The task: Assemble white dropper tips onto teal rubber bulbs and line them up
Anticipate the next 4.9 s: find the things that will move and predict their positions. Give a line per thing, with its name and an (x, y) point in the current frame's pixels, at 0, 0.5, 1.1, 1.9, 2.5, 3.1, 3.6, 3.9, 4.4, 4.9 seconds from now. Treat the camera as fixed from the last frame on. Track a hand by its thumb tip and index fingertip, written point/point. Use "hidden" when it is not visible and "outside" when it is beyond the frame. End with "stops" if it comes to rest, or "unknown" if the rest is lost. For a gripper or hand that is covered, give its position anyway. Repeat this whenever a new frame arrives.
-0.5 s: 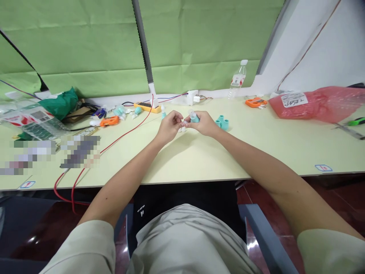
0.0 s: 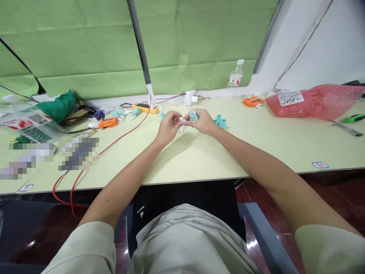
teal rubber bulb: (193, 116) (195, 115) (200, 110) (228, 105) (228, 105) (227, 105) (226, 105) (227, 106) (216, 111) (207, 117)
white dropper tip: (184, 120) (184, 120) (190, 116) (221, 104) (221, 104) (221, 104) (220, 105) (220, 106) (203, 114) (195, 121)
left hand: (187, 122)/(182, 119) (183, 121)/(181, 121) (183, 122)/(183, 120) (196, 126)/(200, 125) (198, 126)/(200, 126) (198, 128)/(199, 126) (194, 128)/(197, 126) (194, 127)/(196, 126) (198, 118)/(201, 114) (194, 125)/(198, 120)
right hand: (183, 124)/(185, 121) (184, 123)/(187, 119) (189, 120)/(193, 115) (218, 108)/(222, 107) (218, 108)/(222, 107) (217, 109)/(222, 108) (219, 111)/(221, 109) (218, 111)/(221, 110) (203, 117)/(206, 113) (196, 125)/(199, 120)

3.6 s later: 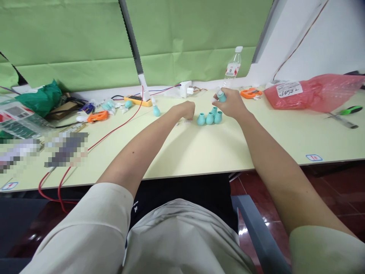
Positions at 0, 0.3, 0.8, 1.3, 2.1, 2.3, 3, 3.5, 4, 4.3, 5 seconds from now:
teal rubber bulb: (222, 97) (222, 98) (210, 103) (201, 109) (195, 117) (194, 119) (186, 126) (182, 128) (185, 132) (187, 133) (188, 134)
white dropper tip: (216, 97) (215, 98) (197, 106) (187, 114) (156, 125) stops
left hand: (188, 121)/(191, 119) (189, 121)/(191, 119) (192, 110)/(195, 107) (187, 118)/(191, 113) (157, 125)/(157, 125) (158, 126)/(159, 126) (159, 119)/(159, 116) (176, 124)/(176, 123) (175, 125)/(177, 126) (176, 128)/(179, 129) (176, 129)/(178, 131)
right hand: (214, 103)/(216, 101) (213, 103)/(217, 102) (197, 109)/(200, 106) (189, 118)/(193, 113) (184, 120)/(188, 122) (183, 123)/(187, 124) (181, 132)/(180, 127) (176, 135)/(181, 132) (177, 135)/(185, 135) stops

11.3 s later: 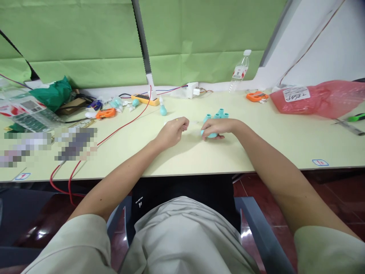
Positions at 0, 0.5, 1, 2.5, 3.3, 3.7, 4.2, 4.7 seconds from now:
teal rubber bulb: (211, 135) (224, 110) (215, 119) (205, 125) (208, 121) (200, 128) stops
left hand: (181, 128)/(187, 129) (194, 130)/(196, 132) unknown
right hand: (202, 137)/(205, 140) (215, 107)/(216, 113) (209, 126)/(212, 123) (203, 128)/(201, 128) (202, 129)/(202, 126) (195, 137)/(194, 135) (195, 137)/(196, 137) (194, 138)/(193, 136)

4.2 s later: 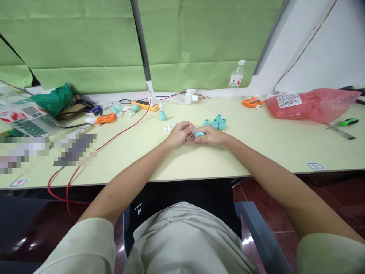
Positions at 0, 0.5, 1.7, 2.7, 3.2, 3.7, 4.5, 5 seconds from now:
teal rubber bulb: (199, 134) (199, 135) (199, 136) (209, 123) (211, 112) (209, 120) (209, 120) (212, 118)
right hand: (194, 142)/(195, 142) (194, 143)/(192, 141) (194, 143)/(193, 141) (205, 118)/(202, 122) (209, 109)/(208, 109) (212, 118)/(208, 118) (206, 117)/(208, 120) (220, 96)/(218, 106)

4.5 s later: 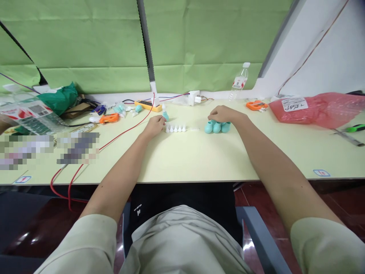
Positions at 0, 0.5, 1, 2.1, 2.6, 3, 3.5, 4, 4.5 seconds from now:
teal rubber bulb with white tip: (165, 115) (165, 115) (165, 115) (161, 115) (184, 121) (191, 130) stops
left hand: (164, 118)/(167, 123) (157, 114)/(160, 113) (165, 111)/(169, 111) (160, 109)/(162, 109) (179, 113)/(178, 110) (190, 124)/(185, 119) (190, 123)/(186, 125) (186, 123)/(186, 124) (186, 124)/(187, 123)
right hand: (209, 119)/(211, 122) (223, 98)/(221, 109) (219, 113)/(218, 114) unknown

